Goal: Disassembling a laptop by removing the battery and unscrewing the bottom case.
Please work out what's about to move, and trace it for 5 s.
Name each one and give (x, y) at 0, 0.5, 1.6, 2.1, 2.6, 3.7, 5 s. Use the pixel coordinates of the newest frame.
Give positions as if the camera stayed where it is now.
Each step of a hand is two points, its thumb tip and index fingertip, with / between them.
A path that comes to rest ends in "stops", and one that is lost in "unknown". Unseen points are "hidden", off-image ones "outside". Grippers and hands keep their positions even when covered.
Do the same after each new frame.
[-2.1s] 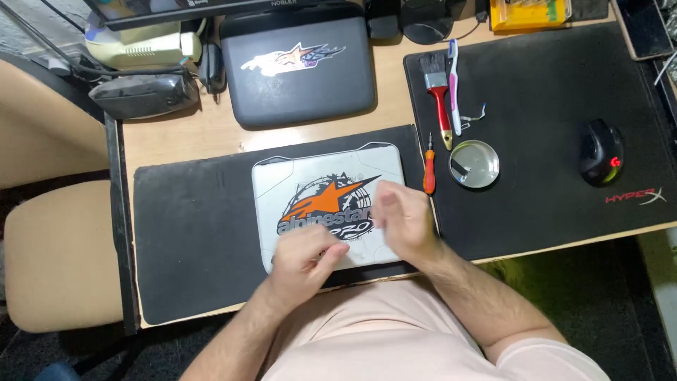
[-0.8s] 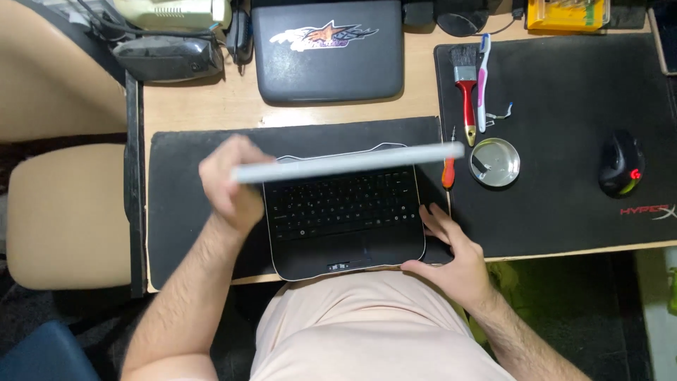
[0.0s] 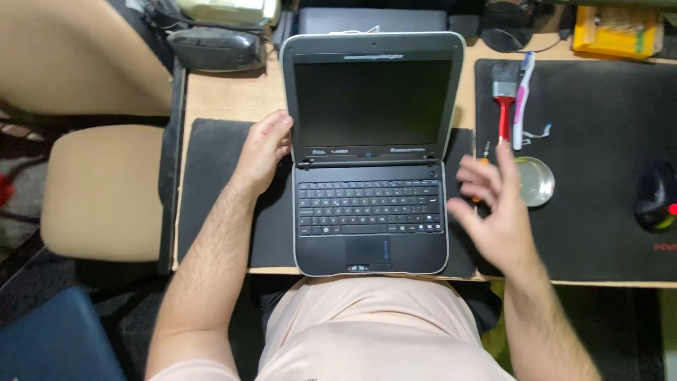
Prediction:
left hand: (287, 123)/(297, 117) (286, 120)/(301, 114) (314, 159)/(318, 110) (306, 134)/(315, 108) (290, 53)/(301, 39) (284, 52)/(307, 56) (309, 153)/(308, 118)
right hand: (452, 203)/(502, 144) (431, 132)/(427, 105) (428, 164)/(432, 110) (434, 144)/(435, 108) (460, 58)/(449, 36) (478, 61)/(453, 54) (437, 157)/(458, 96)

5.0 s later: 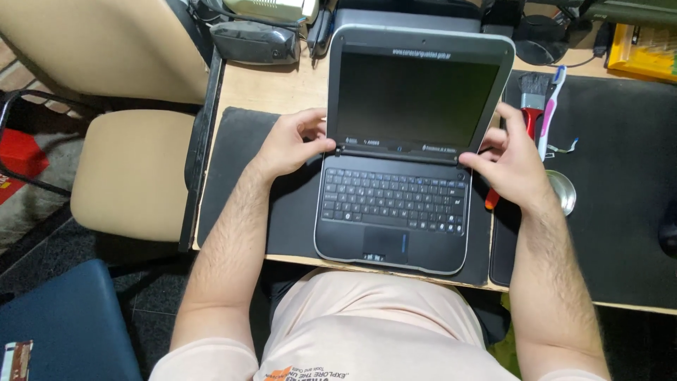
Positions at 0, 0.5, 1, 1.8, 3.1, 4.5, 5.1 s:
white netbook laptop: (400, 169) (401, 161) (402, 181) (399, 201) (441, 209) (399, 203) (398, 201)
left hand: (333, 146)/(336, 112) (338, 132)/(342, 96) (329, 140)/(331, 108) (324, 251)/(323, 234) (399, 200)/(403, 154) (371, 200)/(375, 170) (406, 217)/(404, 183)
right hand: (459, 161)/(487, 102) (469, 145)/(485, 110) (473, 166)/(495, 134) (464, 266)/(466, 254) (540, 253)/(490, 192) (433, 226)/(450, 192) (434, 197)/(439, 157)

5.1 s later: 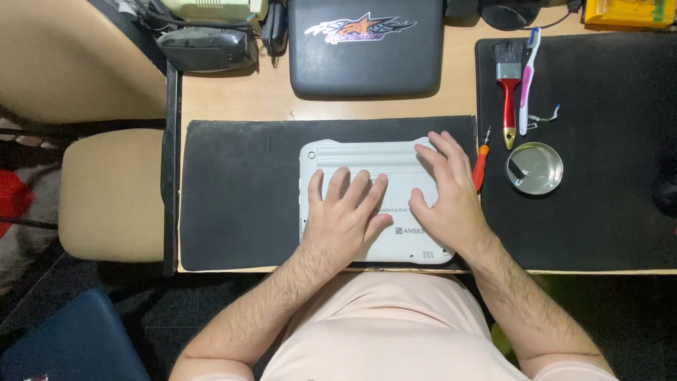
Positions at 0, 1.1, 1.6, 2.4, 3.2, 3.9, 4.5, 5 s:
long laptop battery: (376, 156) (377, 157) (378, 149) (230, 121) (228, 86) stops
orange screwdriver: (480, 164) (480, 164) (480, 164) (480, 164) (480, 164) (480, 164) (488, 155) (452, 134)
left hand: (389, 216)/(383, 180) (352, 172)/(354, 150) (348, 150)/(352, 138) (256, 131)/(251, 102) (274, 136)/(251, 104) (306, 161)/(293, 172) (326, 151)/(325, 150) (334, 142)/(338, 144)
right hand: (417, 189)/(415, 148) (405, 169)/(402, 146) (412, 151)/(407, 139) (398, 168)/(391, 153) (393, 169)/(388, 164) (466, 167)/(465, 158) (518, 147)/(500, 143) (464, 124)/(448, 124)

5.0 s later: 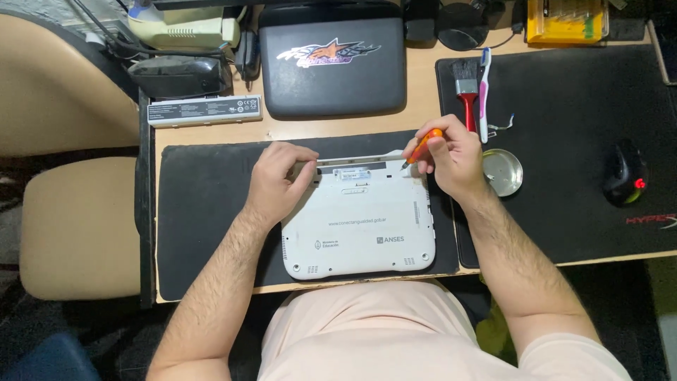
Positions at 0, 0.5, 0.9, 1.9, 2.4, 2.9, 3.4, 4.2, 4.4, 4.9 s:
orange screwdriver: (422, 147) (424, 154) (423, 155) (410, 158) (415, 151) (416, 152) (419, 152) (422, 149) (415, 148) (419, 144)
left hand: (312, 160)/(317, 162) (312, 162)/(306, 170) stops
right hand: (432, 138)/(418, 138) (438, 139)/(411, 146) (437, 134)/(410, 155) (415, 149)/(403, 142) (423, 129)/(425, 134) (428, 132)/(404, 139) (432, 133)/(418, 131) (426, 142)/(417, 132) (428, 132)/(404, 131) (403, 157)/(410, 132)

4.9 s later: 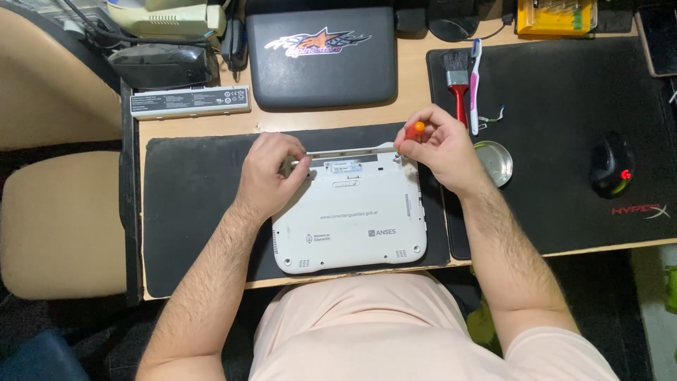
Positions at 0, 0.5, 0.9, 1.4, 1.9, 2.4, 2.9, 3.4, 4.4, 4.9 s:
orange screwdriver: (411, 134) (477, 122) (523, 130) (516, 139) (460, 151) (473, 135) (465, 137) (371, 125) (371, 146) (374, 147)
round metal tin: (491, 163) (491, 163) (491, 163) (494, 160) (459, 165) (469, 153) (451, 156) stops
left hand: (308, 156)/(301, 163) (308, 155)/(300, 163) (306, 155)/(301, 162) (306, 155)/(300, 162) (305, 153)/(299, 162) (306, 153)/(299, 161) (307, 155)/(302, 163) (301, 151)/(306, 150) stops
right hand: (395, 147)/(403, 123) (492, 106)/(485, 98) (497, 137)/(501, 134) (470, 172)/(501, 132) (438, 189)/(452, 140) (446, 175)/(469, 133) (448, 148)/(447, 132) (363, 140)/(364, 97) (362, 154)/(368, 129) (365, 146)/(373, 132)

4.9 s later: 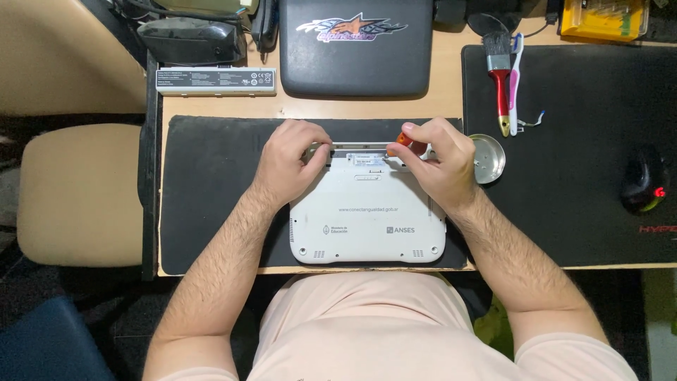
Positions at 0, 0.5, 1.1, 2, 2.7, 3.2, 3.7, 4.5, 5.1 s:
orange screwdriver: (402, 143) (391, 143) (404, 144) (398, 136) (405, 130) (504, 117) (499, 109) (415, 136) (409, 143)
right hand: (392, 141)/(403, 127) (400, 133)/(386, 121) (399, 136)/(406, 127) (413, 125)/(389, 116) (411, 122)/(400, 111) (467, 144)/(482, 112) (476, 132)/(478, 125) (400, 144)/(415, 123) (404, 138)/(403, 126)

